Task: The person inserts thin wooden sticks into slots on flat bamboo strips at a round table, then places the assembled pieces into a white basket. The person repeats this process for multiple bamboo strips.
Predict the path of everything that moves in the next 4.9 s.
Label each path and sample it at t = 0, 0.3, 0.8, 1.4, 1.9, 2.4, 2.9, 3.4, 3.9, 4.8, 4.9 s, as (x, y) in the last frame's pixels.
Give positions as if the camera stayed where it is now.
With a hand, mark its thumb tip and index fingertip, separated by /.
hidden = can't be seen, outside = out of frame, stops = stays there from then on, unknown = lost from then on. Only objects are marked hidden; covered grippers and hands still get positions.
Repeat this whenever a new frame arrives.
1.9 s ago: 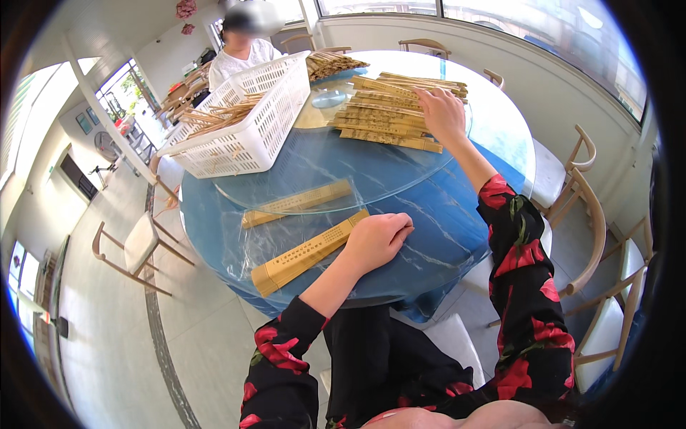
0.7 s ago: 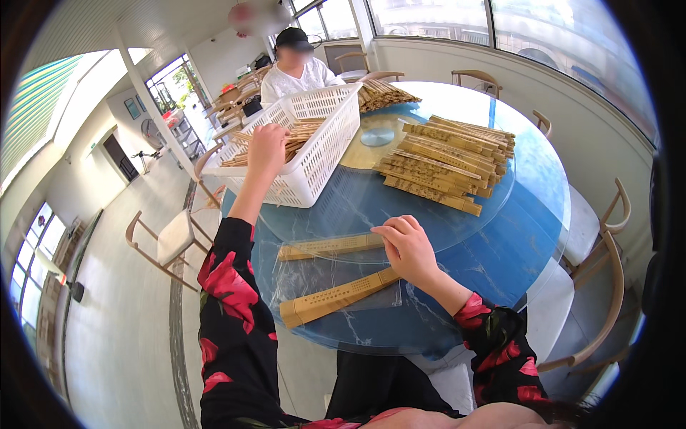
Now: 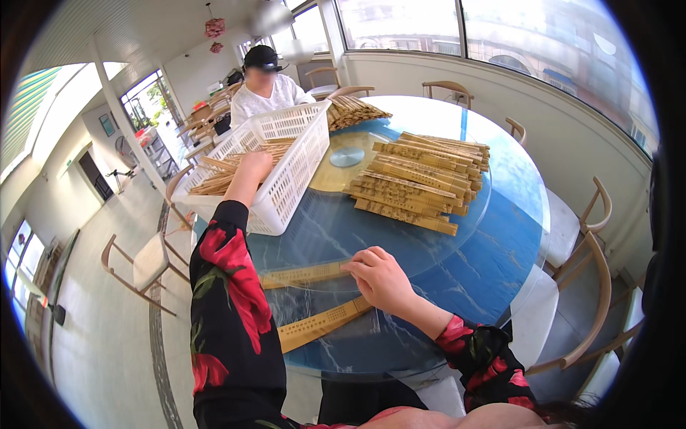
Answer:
printed tan paper chopstick sleeve: (325, 321) (325, 321) (325, 321) (325, 321) (322, 316) (318, 318) (307, 307) (249, 295) (289, 298) (297, 316) (295, 321)
thin wooden chopstick: hidden hidden (205, 215) (352, 288) (351, 268) (341, 283) (360, 288) (342, 263) (337, 283) (339, 290) (337, 296)
thin wooden chopstick: hidden hidden (228, 209) (357, 308) (354, 294) (343, 306) (350, 312) (335, 324) stops
left hand: (270, 167)/(267, 167) (247, 170)/(243, 170) (198, 240)/(200, 250) (293, 301)/(289, 300) (314, 325)/(307, 310) (310, 329)/(304, 312) (294, 318)/(285, 303) (237, 295)/(250, 277) (295, 295)/(296, 283) (339, 317)/(334, 302) (338, 320)/(334, 306)
right hand: (359, 277)/(349, 268) (355, 272)/(345, 267) (354, 266)/(346, 257) (350, 290)/(348, 286) (353, 272)/(354, 268) (350, 286)/(348, 282) (349, 299)/(346, 298) (346, 283)/(353, 287) (336, 301)/(336, 307) (343, 310)/(343, 313) (342, 314)/(342, 317)

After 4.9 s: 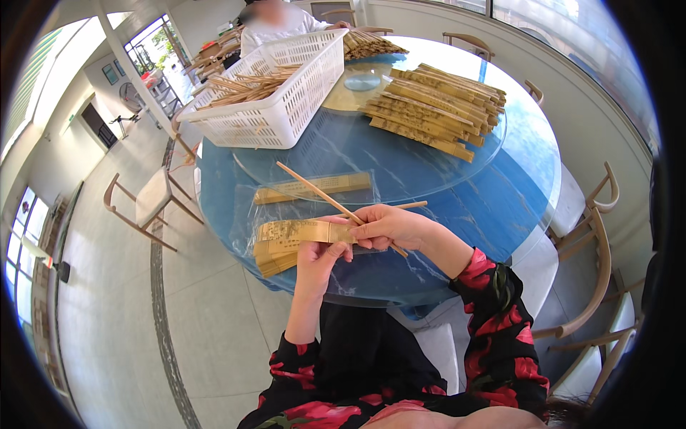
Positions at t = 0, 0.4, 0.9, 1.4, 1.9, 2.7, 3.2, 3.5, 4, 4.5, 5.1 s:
printed tan paper chopstick sleeve: (300, 231) (293, 223) (261, 225) (260, 228) (261, 230) (270, 221) (255, 233) (274, 224) (273, 220) (262, 229) (242, 254)
thin wooden chopstick: (345, 210) (343, 213) (358, 197) (360, 213) (350, 215) hidden hidden hidden hidden hidden hidden
thin wooden chopstick: (401, 206) (401, 206) (401, 206) (401, 206) (401, 206) (401, 206) (401, 206) (401, 206) (401, 206) (361, 211) (361, 197)
left hand: (345, 237)/(341, 222) (342, 234)/(340, 222) (306, 225)/(303, 212) (301, 227)/(297, 214) (306, 228)/(302, 214) (326, 231)/(331, 217) (272, 224)/(284, 219) (304, 226)/(314, 222) (321, 231)/(327, 225) (300, 225)/(308, 219) (271, 231)/(277, 223)
right hand: (350, 230)/(349, 235) (346, 230)/(346, 238) (382, 196)/(368, 198) (395, 206)/(384, 208) (389, 207)/(380, 212) (348, 231)/(353, 228) (372, 213)/(373, 225) (353, 243)/(358, 255) (350, 238)/(354, 232) (389, 208)/(382, 206) (394, 197)/(385, 192)

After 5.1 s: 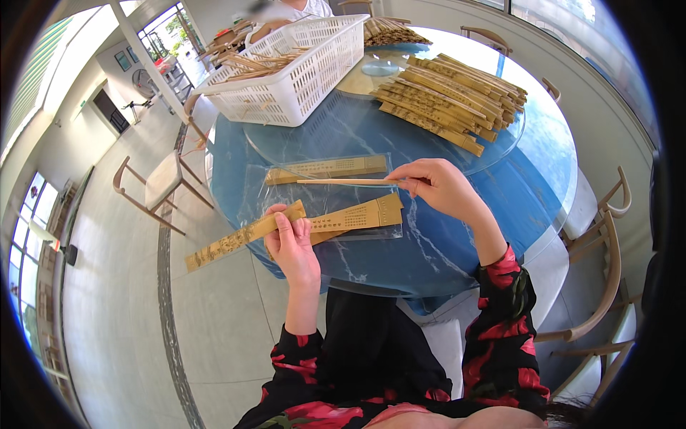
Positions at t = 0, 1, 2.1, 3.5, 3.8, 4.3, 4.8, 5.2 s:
printed tan paper chopstick sleeve: (245, 236) (253, 217) (283, 187) (309, 179) (315, 182) (367, 101) (432, 107) (432, 107)
thin wooden chopstick: (370, 182) (358, 212) hidden hidden hidden hidden hidden hidden
left hand: (276, 214)/(283, 206) (293, 209)/(303, 204) (271, 179)/(289, 167) (307, 177)/(326, 172) (312, 178)/(326, 173) (374, 187)/(370, 172) (415, 212)/(415, 204) (360, 191)/(360, 187)
right hand: (404, 184)/(395, 179) (400, 207)/(386, 206) (363, 229)/(364, 233) (363, 228)/(358, 212) (360, 227)/(361, 208) (418, 148)/(408, 125) (405, 143)/(398, 123) (374, 190)/(369, 172)

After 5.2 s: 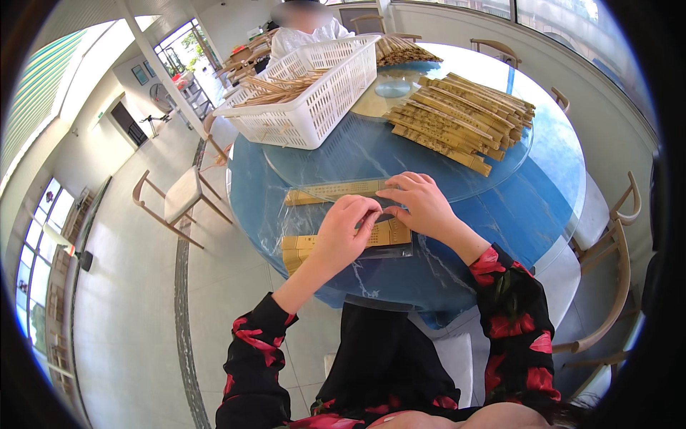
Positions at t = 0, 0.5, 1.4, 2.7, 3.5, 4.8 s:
printed tan paper chopstick sleeve: (311, 243) (311, 243) (311, 243) (311, 243) (311, 243) (343, 211)
thin wooden chopstick: hidden hidden (285, 79) (397, 183) (406, 190) (418, 202)
thin wooden chopstick: hidden hidden (287, 83) (402, 185) (413, 192) (420, 198)
left hand: (374, 212)/(374, 208) (292, 84)/(291, 81) (251, 90)/(253, 93) (363, 251)/(371, 246) (363, 260)/(377, 244) (329, 214)/(331, 207)
right hand: (388, 210)/(382, 193) (390, 214)/(382, 196) (394, 205)/(387, 194) (400, 180)/(380, 199) (410, 162)/(399, 183) (399, 201)/(413, 199)

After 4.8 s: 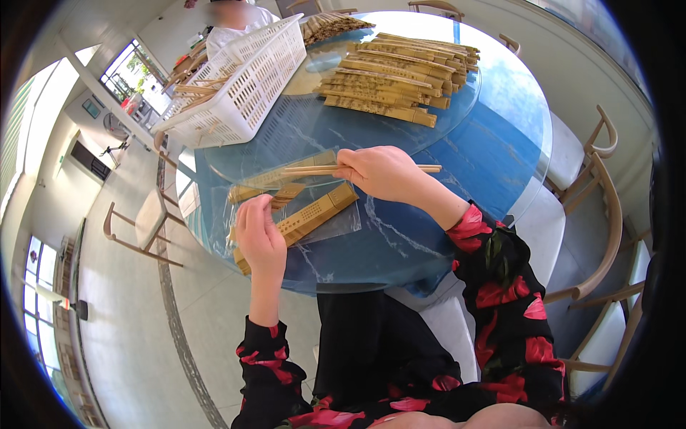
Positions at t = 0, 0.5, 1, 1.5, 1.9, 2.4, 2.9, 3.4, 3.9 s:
printed tan paper chopstick sleeve: (281, 199) (285, 181) (327, 183) (326, 193) (296, 229) (295, 242) (315, 186) (305, 182) (289, 137)
thin wooden chopstick: (359, 172) (354, 184) (365, 148) (357, 168) (360, 181) (365, 188) (373, 139) (377, 152) (381, 108)
thin wooden chopstick: (359, 167) (354, 177) (363, 153) stops
stack of tan paper sleeves: (302, 223) (302, 223) (302, 223) (302, 223) (302, 223) (302, 223) (283, 227) (307, 232) (313, 231)
clear plastic bag with sleeves: (282, 178) (282, 178) (282, 178) (282, 178) (282, 177) (248, 189) stops
left hand: (266, 205)/(267, 198) (296, 178)/(268, 169) (340, 193)/(319, 174) (340, 193)/(322, 176) (240, 203)/(226, 180) (213, 218)/(204, 204) (280, 242)/(274, 215) (310, 234)/(305, 205) (291, 169)/(294, 162)
right hand: (337, 175)/(353, 170) (340, 188)/(340, 184) (352, 156)/(352, 156) (341, 181)/(364, 182) (344, 190)/(353, 188) (341, 195)/(347, 195) (356, 140)/(364, 152) (350, 148)/(351, 159) (372, 116)/(368, 124)

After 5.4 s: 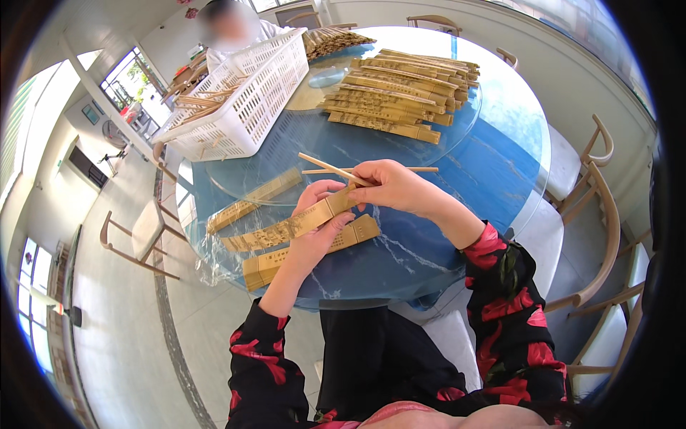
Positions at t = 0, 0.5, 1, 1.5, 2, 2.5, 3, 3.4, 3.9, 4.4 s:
printed tan paper chopstick sleeve: (292, 227) (305, 195) (303, 222) (290, 229) (271, 232) (273, 235) (276, 245) (276, 243) (277, 201) (282, 212)
thin wooden chopstick: (362, 182) (359, 201) (358, 200) (360, 189) (391, 194) (386, 199) (386, 204) (387, 221) (342, 206) (343, 211)
left hand: (349, 209)/(339, 186) (345, 220)/(342, 194) (339, 223)/(335, 204) (326, 219)/(323, 204) (306, 215)/(301, 199) (309, 217)/(299, 194) (322, 224)/(312, 198) (326, 237)/(317, 189) (319, 212)/(321, 211) (313, 213)/(316, 211)
right hand: (348, 194)/(354, 200) (348, 214)/(351, 221) (344, 215)/(346, 219) (349, 194)/(350, 203) (368, 200)/(362, 211) (356, 207)/(355, 213) (350, 213)/(348, 215) (352, 223)/(321, 220) (343, 207)/(323, 199) (343, 210)/(320, 189)

